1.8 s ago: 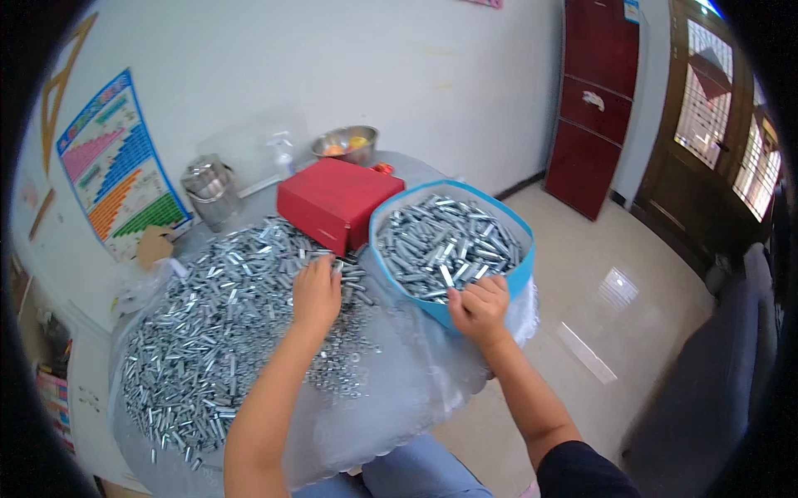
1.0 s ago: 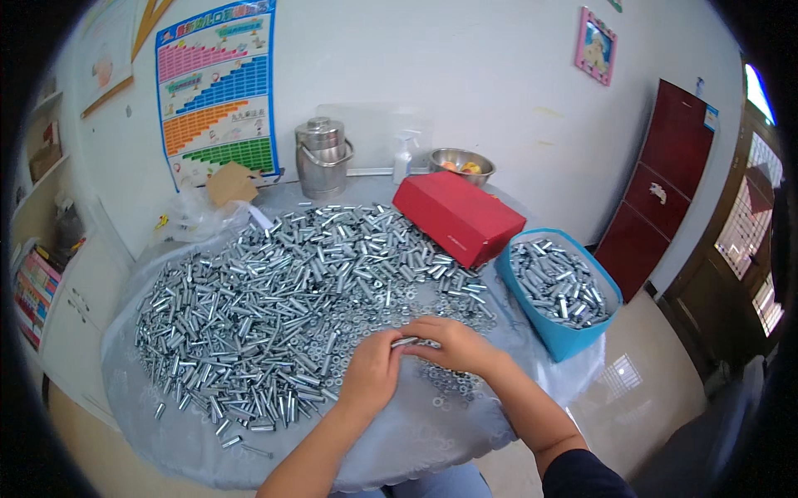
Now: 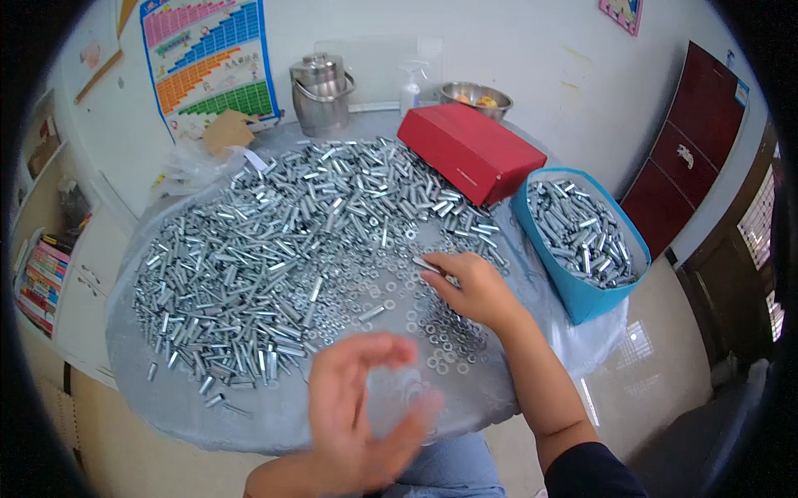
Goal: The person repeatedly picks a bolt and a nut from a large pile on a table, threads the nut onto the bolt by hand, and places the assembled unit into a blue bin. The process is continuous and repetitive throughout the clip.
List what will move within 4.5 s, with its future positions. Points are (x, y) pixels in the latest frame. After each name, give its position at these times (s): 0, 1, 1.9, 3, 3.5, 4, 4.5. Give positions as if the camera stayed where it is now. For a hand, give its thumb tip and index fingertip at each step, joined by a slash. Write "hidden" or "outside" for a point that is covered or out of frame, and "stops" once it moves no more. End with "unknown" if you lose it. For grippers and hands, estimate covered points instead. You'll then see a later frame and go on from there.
silver metal sleeve: (426, 264) (426, 263) (421, 276) (418, 281) (418, 281) (415, 275) (415, 284)
left hand: (430, 389)/(388, 341) (519, 364)/(499, 333) (373, 292)/(377, 286) (278, 267)/(278, 260) (289, 276)/(280, 272) (295, 272)/(283, 273) (355, 267)/(368, 275)
right hand: (429, 278)/(428, 263) (428, 275)/(427, 258) (422, 288)/(423, 273) (421, 293)/(420, 278) (421, 293)/(420, 279) (417, 291)/(418, 277) (406, 294)/(408, 277)

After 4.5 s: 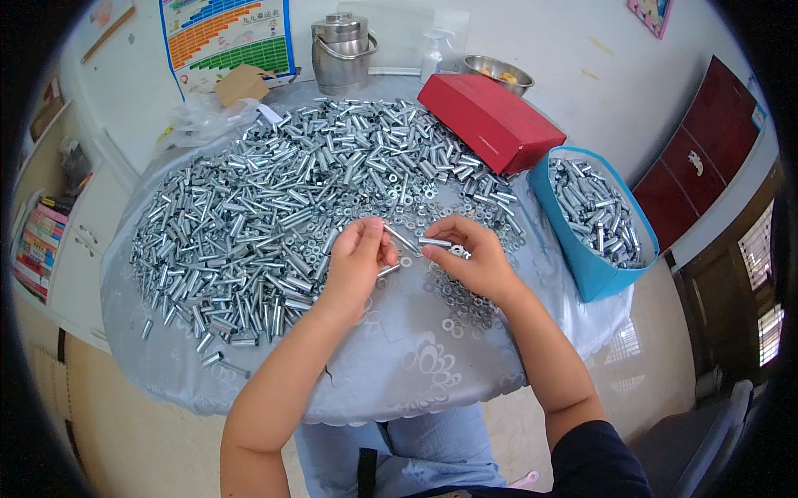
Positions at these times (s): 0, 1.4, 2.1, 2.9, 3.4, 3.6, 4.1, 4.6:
silver metal sleeve: (435, 243) (438, 243) (436, 246) (419, 255) (419, 265) (410, 261) (409, 269) (409, 272)
silver threaded bolt: (400, 238) (417, 244) (422, 251) (415, 258) (417, 268) (410, 261) (409, 269) (412, 272)
left hand: (376, 220)/(388, 230) (411, 243)/(415, 240) (413, 248)/(419, 252) (410, 232)/(424, 257) (417, 235)/(409, 282) (404, 230)/(394, 278) (401, 230)/(392, 285) (402, 234)/(391, 290)
right hand: (426, 252)/(428, 235) (430, 254)/(429, 237) (430, 261)/(426, 232) (432, 254)/(428, 245) (438, 263)/(439, 248) (445, 271)/(442, 254) (455, 328)/(446, 311) (454, 333)/(443, 314)

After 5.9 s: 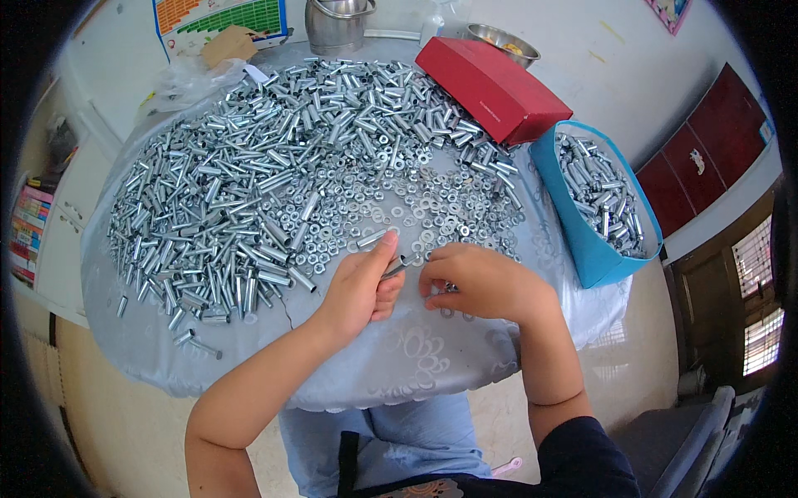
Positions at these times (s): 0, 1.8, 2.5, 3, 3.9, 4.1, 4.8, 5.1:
silver metal sleeve: (393, 268) (403, 282) (389, 266) (387, 266) (399, 273) stops
silver threaded bolt: (395, 266) (406, 281) (394, 264) (391, 264) (403, 272) stops
flat metal washer: (433, 293) (424, 273) (402, 261) (399, 261) (413, 271) (410, 267) stops
left hand: (390, 228)/(372, 287) (401, 251)/(392, 295) (391, 233)/(370, 285) (387, 232)/(367, 285) (399, 244)/(382, 288) stops
right hand: (437, 306)/(438, 295) (434, 281)/(436, 263) (437, 290)/(440, 262) (456, 310)/(450, 293) (430, 273)/(430, 258) stops

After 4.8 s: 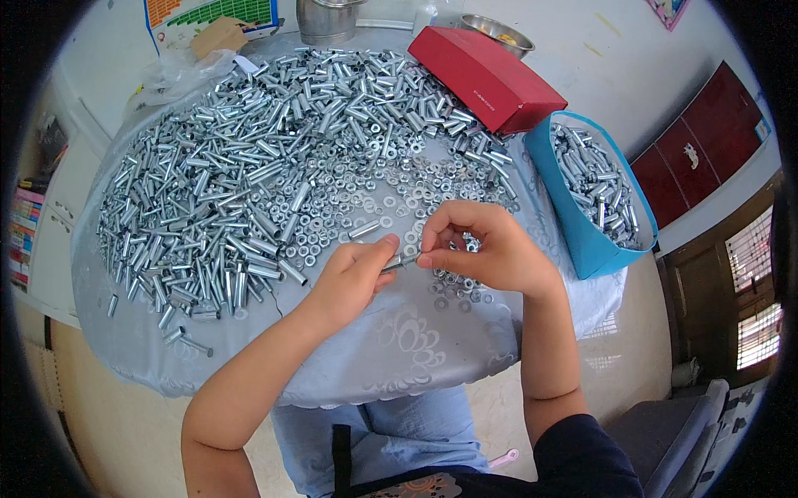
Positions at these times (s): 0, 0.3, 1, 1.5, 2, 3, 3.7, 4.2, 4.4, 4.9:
silver metal sleeve: (391, 264) (391, 261) (381, 251) (380, 251) (383, 253) (387, 257) (391, 258) (389, 255) (392, 260) (386, 252)
silver threaded bolt: (397, 263) (396, 259) (384, 249) (384, 249) (387, 252) (391, 256) (394, 257) (392, 253) (395, 258) (390, 251)
flat metal washer: (403, 260) (402, 257) (390, 247) (390, 245) (393, 248) (399, 255) (401, 255) (397, 253) (402, 257) (396, 251)
small spring washer: (420, 254) (415, 252) (393, 246) (393, 244) (396, 248) (402, 254) hidden hidden hidden hidden
silver hex nut: hidden hidden hidden hidden (439, 237) (411, 251) (409, 250) (408, 253) (408, 254) (407, 245)
left hand: (391, 236)/(377, 277) (391, 235)/(371, 280) (379, 223)/(358, 272) (379, 221)/(359, 272) (381, 221)/(364, 273) (386, 228)/(371, 275) (383, 225)/(377, 279) (379, 225)/(373, 281) (386, 228)/(378, 282) (378, 221)/(372, 276)
right hand: (428, 262)/(431, 249) (425, 262)/(427, 248) (443, 258)/(443, 237) (439, 268)/(444, 253) (439, 249)/(445, 229) (421, 260)/(413, 235) (412, 249)/(418, 251) (401, 293)/(415, 293) (417, 255)/(412, 252) (426, 241)/(415, 234)

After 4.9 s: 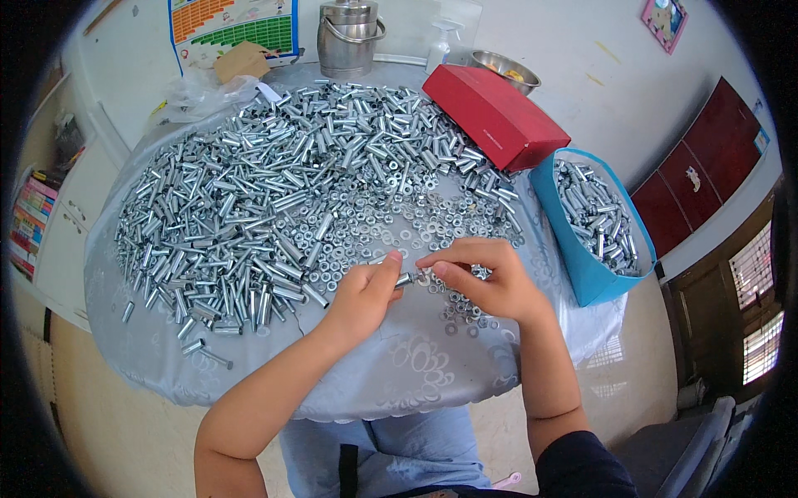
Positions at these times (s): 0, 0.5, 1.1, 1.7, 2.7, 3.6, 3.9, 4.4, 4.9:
silver metal sleeve: (378, 260) (378, 260) (378, 260) (378, 260) (378, 260) (378, 260) (378, 260) (387, 285) (391, 289)
left hand: (396, 252)/(389, 301) (395, 254)/(388, 303) (395, 253)/(385, 303) (398, 252)/(393, 301) (392, 246)/(400, 295) (338, 212)/(344, 237) (317, 213)/(306, 219) (283, 231)/(274, 233) (286, 207)/(284, 200)
right hand: (440, 271)/(430, 265) (438, 276)/(426, 268) (440, 274)/(428, 268) (430, 286)/(416, 260) (522, 183)/(500, 185) (468, 227)/(468, 218) (405, 284)/(392, 242) (397, 296)/(385, 279) (400, 298)/(390, 284)

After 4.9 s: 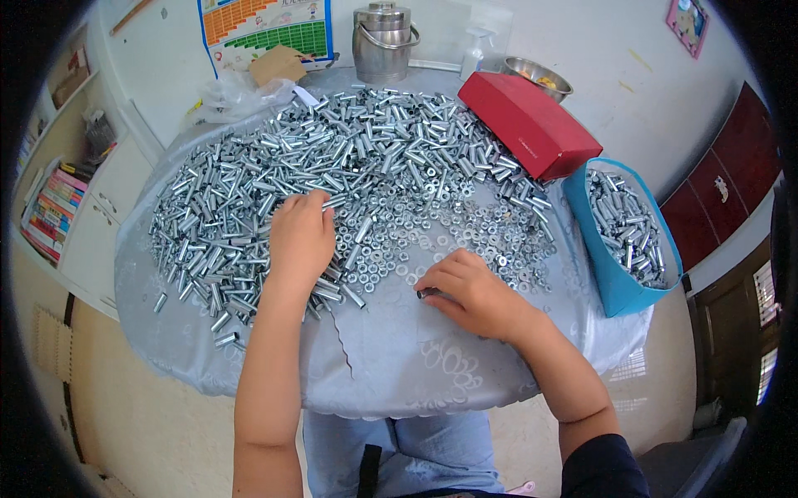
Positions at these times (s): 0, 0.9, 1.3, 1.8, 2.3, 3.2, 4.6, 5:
silver metal sleeve: (426, 293) (437, 278) (453, 254) (461, 245) (458, 243) (446, 266) (429, 270) (452, 301)
silver threaded bolt: hidden hidden (360, 194) (409, 231) (425, 248) (441, 268) (437, 269) (459, 302)
left hand: (326, 210)/(324, 202) (325, 221)/(317, 216) (347, 201)/(344, 197) (390, 227)/(392, 238) (408, 238)/(413, 256) (430, 255)/(436, 263) (427, 256)/(416, 292) (452, 283)/(439, 316)
right hand: (434, 301)/(426, 288) (444, 290)/(440, 274) (458, 268)/(454, 250) (470, 242)/(469, 226) (473, 243)/(466, 230) (454, 273)/(451, 261) (491, 331)/(475, 305) (484, 344)/(493, 333)

